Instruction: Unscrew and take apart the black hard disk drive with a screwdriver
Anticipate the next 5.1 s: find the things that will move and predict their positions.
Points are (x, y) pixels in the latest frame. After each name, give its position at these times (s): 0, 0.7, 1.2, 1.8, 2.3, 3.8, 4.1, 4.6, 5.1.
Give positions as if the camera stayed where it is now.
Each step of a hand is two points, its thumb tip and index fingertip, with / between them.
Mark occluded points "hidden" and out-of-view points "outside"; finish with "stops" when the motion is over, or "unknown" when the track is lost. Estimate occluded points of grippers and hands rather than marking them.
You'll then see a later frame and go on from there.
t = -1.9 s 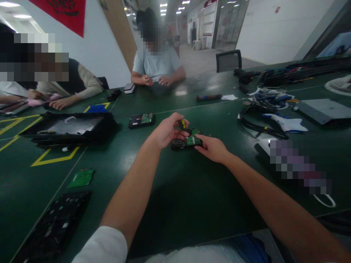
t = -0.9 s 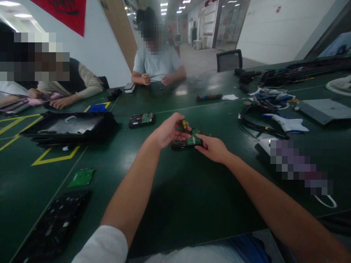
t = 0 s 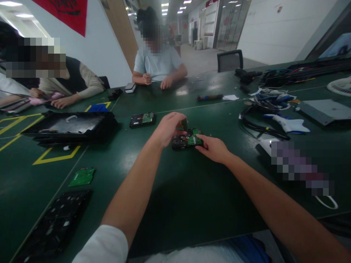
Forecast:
left hand: (186, 115)/(186, 118) (186, 114)/(189, 121) (189, 115)/(189, 118) (188, 114)/(185, 118) (185, 115)/(190, 118) (192, 119)/(192, 123) (192, 116)/(192, 124) (190, 115)/(191, 123) (189, 115)/(190, 121)

